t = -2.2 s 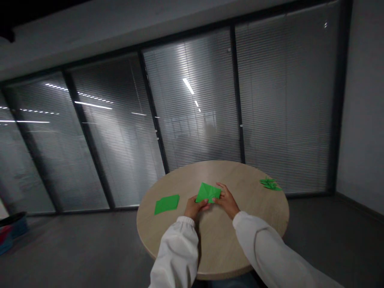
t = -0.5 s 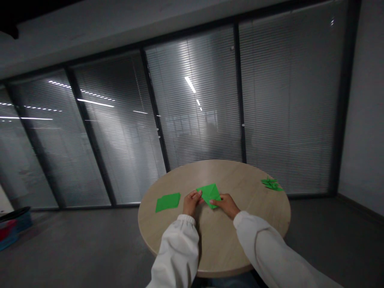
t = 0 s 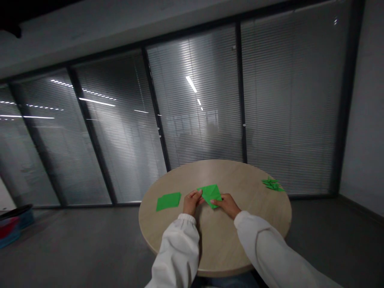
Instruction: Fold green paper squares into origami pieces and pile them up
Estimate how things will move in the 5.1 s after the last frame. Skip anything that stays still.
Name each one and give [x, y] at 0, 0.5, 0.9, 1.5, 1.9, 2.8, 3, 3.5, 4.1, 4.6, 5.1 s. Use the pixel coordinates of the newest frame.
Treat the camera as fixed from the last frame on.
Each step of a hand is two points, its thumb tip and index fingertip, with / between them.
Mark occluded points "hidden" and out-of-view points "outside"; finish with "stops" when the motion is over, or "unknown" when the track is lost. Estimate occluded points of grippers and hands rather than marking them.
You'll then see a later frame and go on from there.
left hand: [203, 191]/[203, 193] [202, 191]/[202, 193] [199, 189]/[199, 195] [197, 189]/[197, 195] [200, 188]/[202, 194] [212, 197]/[210, 204] [212, 197]/[210, 203] [211, 196]/[209, 203] [213, 199]/[212, 201] [208, 194]/[206, 200] [206, 192]/[206, 199]

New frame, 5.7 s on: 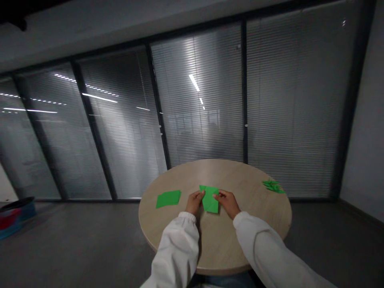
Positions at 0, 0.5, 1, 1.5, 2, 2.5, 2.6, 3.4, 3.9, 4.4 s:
partly folded green origami paper: [210, 199] [211, 199] [209, 201] [208, 202] [209, 203] [209, 204] [209, 204] [209, 209] stops
left hand: [206, 192]/[208, 196] [207, 193]/[207, 198] [206, 191]/[204, 197] [206, 191]/[205, 194] [210, 196]/[208, 193] [209, 194]/[208, 196] [209, 194]/[208, 195] [207, 192]/[208, 195] [205, 190]/[205, 196] [211, 198]/[208, 197]
right hand: [213, 195]/[214, 197] [215, 193]/[213, 188] [215, 196]/[209, 191] [215, 199]/[207, 194] [209, 201]/[211, 204] [209, 202]/[211, 204] [208, 202]/[211, 205] [207, 207]/[211, 209] stops

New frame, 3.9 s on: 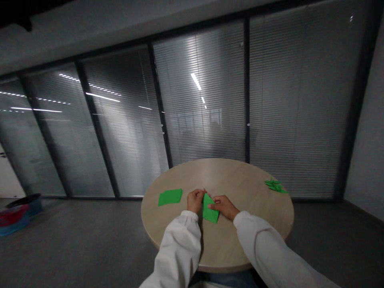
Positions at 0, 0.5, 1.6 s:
left hand: [206, 189]/[207, 194] [213, 197]/[210, 196] [207, 191]/[204, 191]
right hand: [208, 207]/[212, 208] [209, 206]/[212, 208] [211, 200]/[212, 206]

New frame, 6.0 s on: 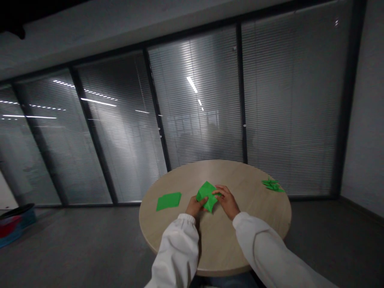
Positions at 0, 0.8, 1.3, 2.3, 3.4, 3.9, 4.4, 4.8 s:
left hand: [210, 198]/[208, 200] [207, 195]/[208, 194] [211, 200]/[210, 194] [211, 200]/[208, 195] [201, 192]/[201, 193] [200, 190]/[200, 192] [199, 189]/[200, 193] [207, 195]/[207, 196]
right hand: [216, 196]/[212, 193] [211, 198]/[214, 199] [215, 195]/[221, 184] [211, 200]/[211, 197] stops

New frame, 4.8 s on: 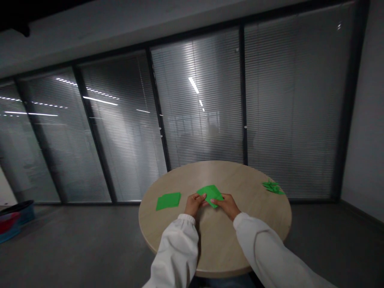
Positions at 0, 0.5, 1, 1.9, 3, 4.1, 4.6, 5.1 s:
partly folded green origami paper: [211, 194] [211, 193] [211, 194] [212, 193] [215, 196] [209, 206] [210, 203] [210, 202]
left hand: [208, 195]/[208, 196] [209, 196]/[208, 200] [209, 196]/[206, 203] [210, 197]/[210, 204] [207, 196]/[206, 202] [202, 191]/[204, 197] [204, 191]/[204, 198] [207, 195]/[208, 197]
right hand: [212, 200]/[212, 199] [212, 200]/[212, 199] [212, 200]/[212, 199] [212, 198]/[212, 199] [211, 202]/[211, 200] [208, 213]/[206, 208] [208, 209]/[207, 207] [213, 197]/[212, 197]

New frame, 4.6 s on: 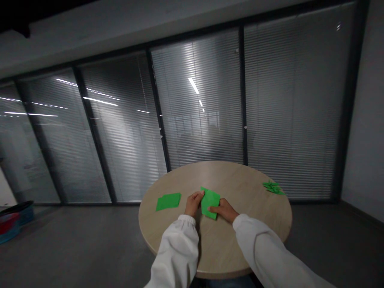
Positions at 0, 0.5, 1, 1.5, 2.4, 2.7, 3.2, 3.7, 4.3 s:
left hand: [204, 192]/[204, 199] [207, 196]/[208, 197] [205, 195]/[206, 201] [205, 193]/[207, 199] [211, 200]/[209, 197] [211, 199]/[208, 198] [211, 198]/[208, 197] [213, 200]/[209, 198] [210, 196]/[208, 198]
right hand: [208, 210]/[207, 207] [213, 198]/[212, 198] [213, 199]/[209, 195] [214, 203]/[207, 198] [210, 201]/[214, 206] [211, 202]/[213, 205] [210, 203]/[213, 206] [209, 207]/[210, 209] [208, 210]/[210, 213]

